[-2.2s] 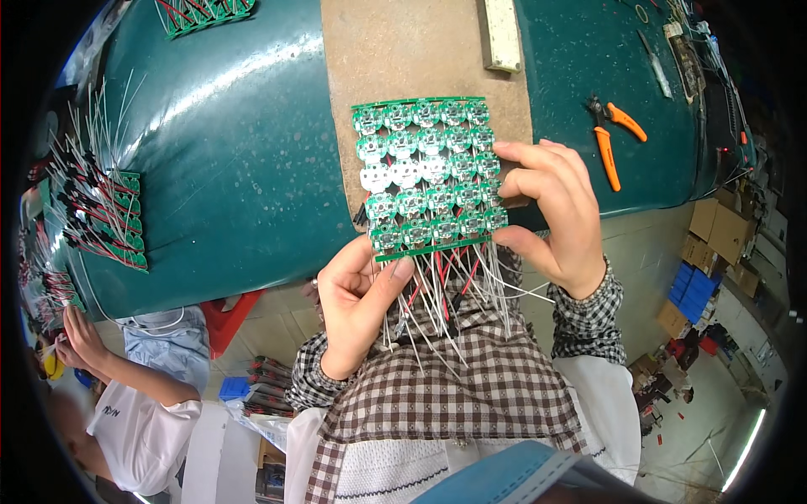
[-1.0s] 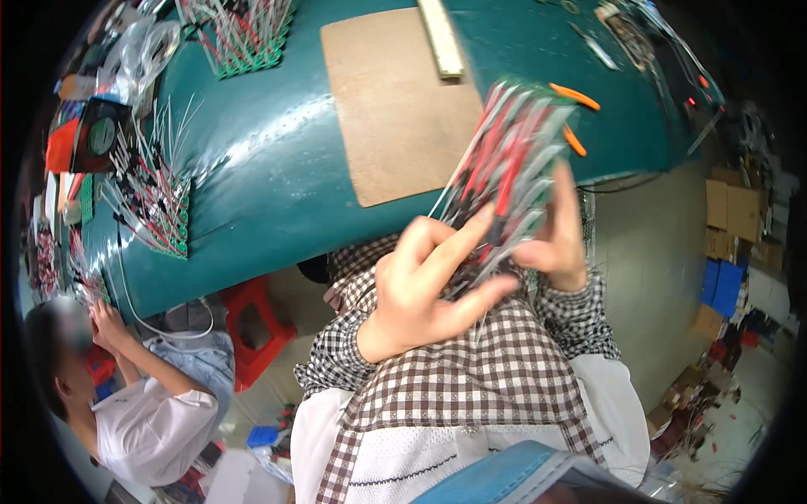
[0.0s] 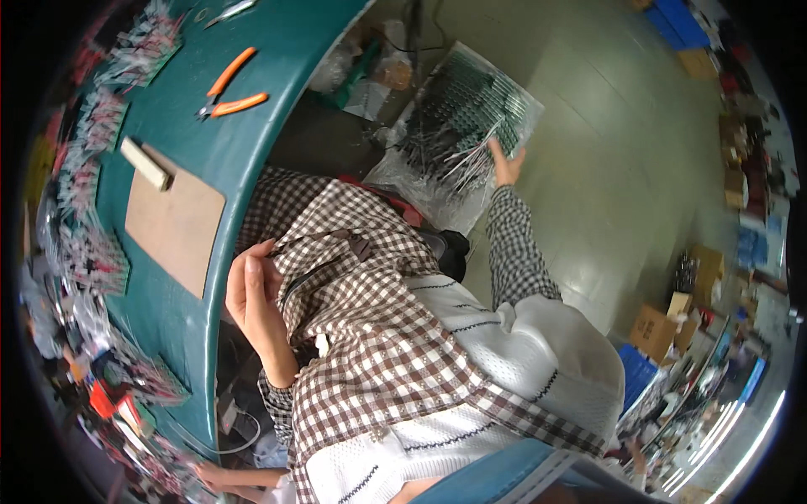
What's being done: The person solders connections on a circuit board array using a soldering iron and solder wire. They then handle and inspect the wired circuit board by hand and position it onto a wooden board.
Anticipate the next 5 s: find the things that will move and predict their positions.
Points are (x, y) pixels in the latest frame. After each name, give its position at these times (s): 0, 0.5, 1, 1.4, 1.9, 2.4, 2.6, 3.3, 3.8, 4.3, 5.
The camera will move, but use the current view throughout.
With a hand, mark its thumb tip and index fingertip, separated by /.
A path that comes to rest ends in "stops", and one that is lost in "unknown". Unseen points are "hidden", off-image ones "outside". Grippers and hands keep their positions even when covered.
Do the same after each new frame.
green circuit board array with wires: (151, 375) (151, 375) (151, 375) (151, 375) (162, 376) (164, 367) (154, 360) (123, 385) (116, 373) (140, 346) (123, 339)
long off-white bar: (146, 164) (146, 164) (146, 164) (146, 164) (146, 164) (146, 164) (146, 164) (146, 164) (146, 164) (146, 164) (172, 71)
left hand: (250, 255)/(269, 242) (184, 353)/(199, 338) (181, 428)/(181, 416) (177, 414)/(180, 405) (184, 419)/(187, 409) (205, 418)/(206, 404) (215, 418)/(213, 404) (174, 419)/(174, 413) (140, 413)/(105, 348) (133, 373)/(105, 324) (119, 368)/(92, 323)
right hand: (494, 142)/(524, 151) (154, 259)/(150, 253) (164, 359)/(157, 326) (166, 362)/(162, 335) (156, 346)/(147, 326) (192, 377)/(132, 319) (200, 383)/(129, 334) (159, 398)/(80, 362) (152, 415)/(64, 365) (122, 178)/(127, 120) (171, 77)/(178, 53)

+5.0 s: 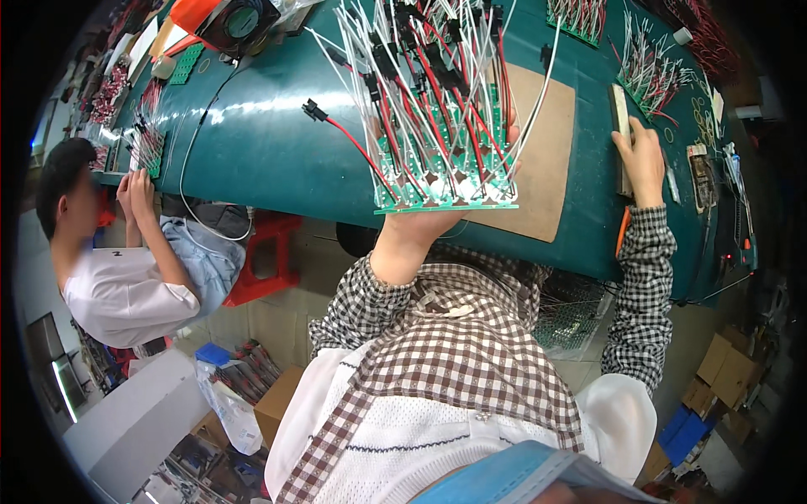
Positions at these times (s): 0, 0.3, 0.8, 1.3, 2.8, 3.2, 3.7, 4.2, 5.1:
green circuit board array with wires: (441, 132) (430, 147) (429, 155) (426, 154) (417, 179) (421, 180) (409, 178) (408, 169) (427, 177)
single white wire: hidden hidden hidden hidden (487, 120) (558, 113) (534, 133) (536, 140) (544, 166)
left hand: (398, 122)/(476, 98) (401, 128)/(462, 111) (490, 172)/(481, 131) (435, 150)/(476, 125) (386, 146)/(461, 137) (358, 146)/(455, 137) (363, 150)/(454, 142) (373, 149)/(445, 134) (386, 160)/(438, 144)
right hand: (618, 133)/(628, 127) (555, 145)/(548, 131) (509, 161)/(509, 155) (501, 165)/(501, 159) (494, 113)/(486, 134) (576, 91)/(561, 96) (532, 149)/(547, 154) (545, 145)/(543, 138) (492, 214)/(493, 192)

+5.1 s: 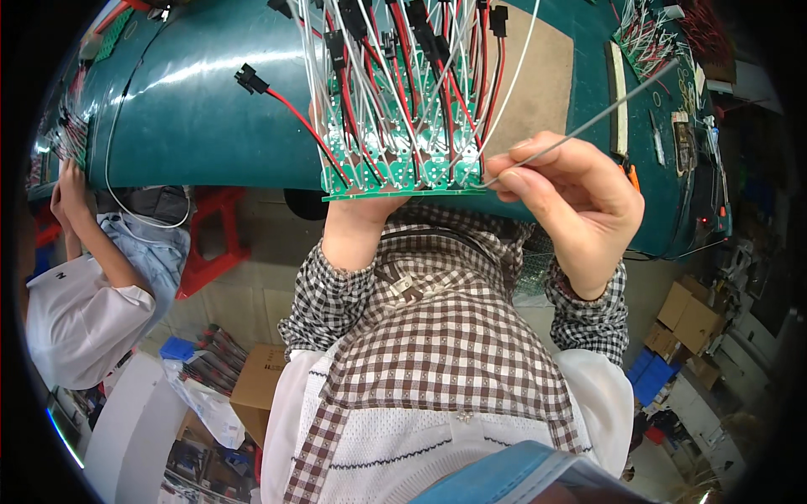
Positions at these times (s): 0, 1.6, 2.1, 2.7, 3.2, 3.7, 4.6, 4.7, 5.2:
green circuit board array with wires: (402, 123) (421, 99) (442, 81) (427, 78) (433, 85) (418, 88) stops
thin brown wooden board: (523, 88) (525, 122) (515, 177) (512, 168) (664, 174) (644, 164) (644, 152) (645, 152) (637, 165)
left hand: (353, 103)/(417, 85) (361, 72)/(435, 59) (323, 74)/(397, 38) (371, 53)/(453, 42) (342, 53)/(446, 35) (352, 57)/(461, 44) (334, 57)/(444, 39) (335, 52)/(447, 36) (354, 58)/(438, 39)
right hand: (515, 176)/(517, 147) (501, 41)/(525, 13) (515, 108)/(526, 64) (561, 216)/(573, 190) (654, 244)/(659, 217) (636, 211)/(647, 184) (619, 203)/(628, 175) stops

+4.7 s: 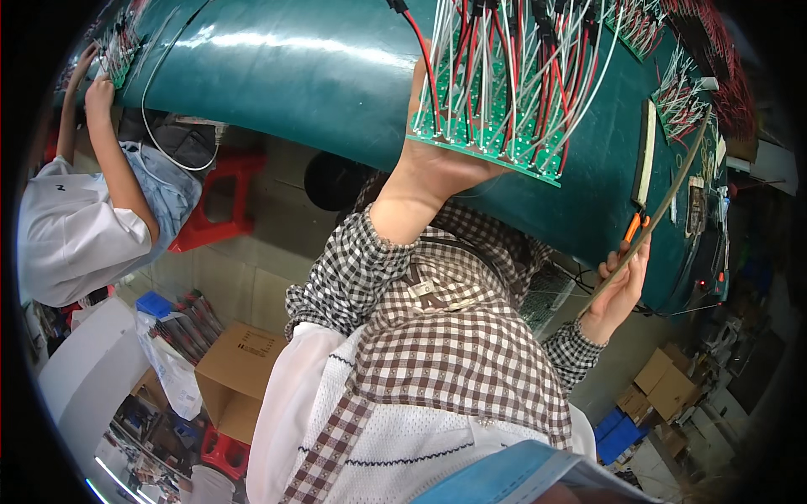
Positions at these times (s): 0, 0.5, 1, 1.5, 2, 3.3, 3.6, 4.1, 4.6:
green circuit board array with wires: (494, 98) (488, 99) (489, 95) (482, 97) (477, 101) hidden hidden hidden hidden
thin brown wooden board: (663, 207) (655, 218) (653, 217) (643, 223) (643, 230) (601, 92) (589, 75) (568, 79) (568, 86)
left hand: (427, 42)/(521, 62) (443, 53)/(512, 62) (468, 60)/(523, 69) (430, 49)/(537, 68) (453, 58)/(539, 80) (485, 69)/(554, 84) (495, 71)/(549, 80) (496, 85)/(549, 95) (501, 109)/(550, 117)
right hand: (633, 253)/(644, 228) (632, 252)/(641, 230) (630, 253)/(639, 230) (627, 255)/(634, 230) (634, 250)/(644, 228) (640, 179)/(669, 152) (628, 161)/(662, 141) (598, 154)/(648, 133) (604, 172)/(600, 139)

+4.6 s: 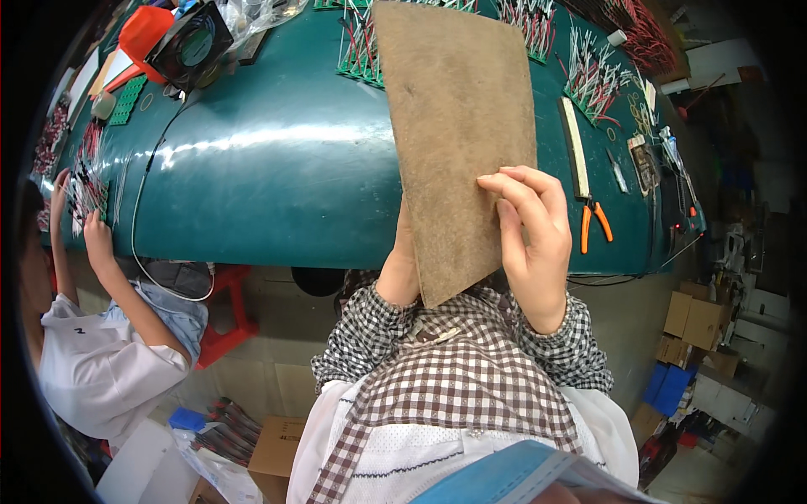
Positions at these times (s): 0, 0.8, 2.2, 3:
green circuit board array with wires: hidden (494, 198) (450, 217) (450, 224)
thin brown wooden board: (460, 145) (522, 150) (443, 187) (443, 187)
long off-white bar: (576, 147) (576, 147) (528, 98) (466, 133)
left hand: (422, 178)/(465, 165) (533, 221)/(462, 206) (492, 223)/(453, 217) (495, 228)/(454, 227)
right hand: (509, 202)/(493, 181) (550, 246)/(515, 194) (543, 113)/(527, 82) (483, 157)/(458, 149)

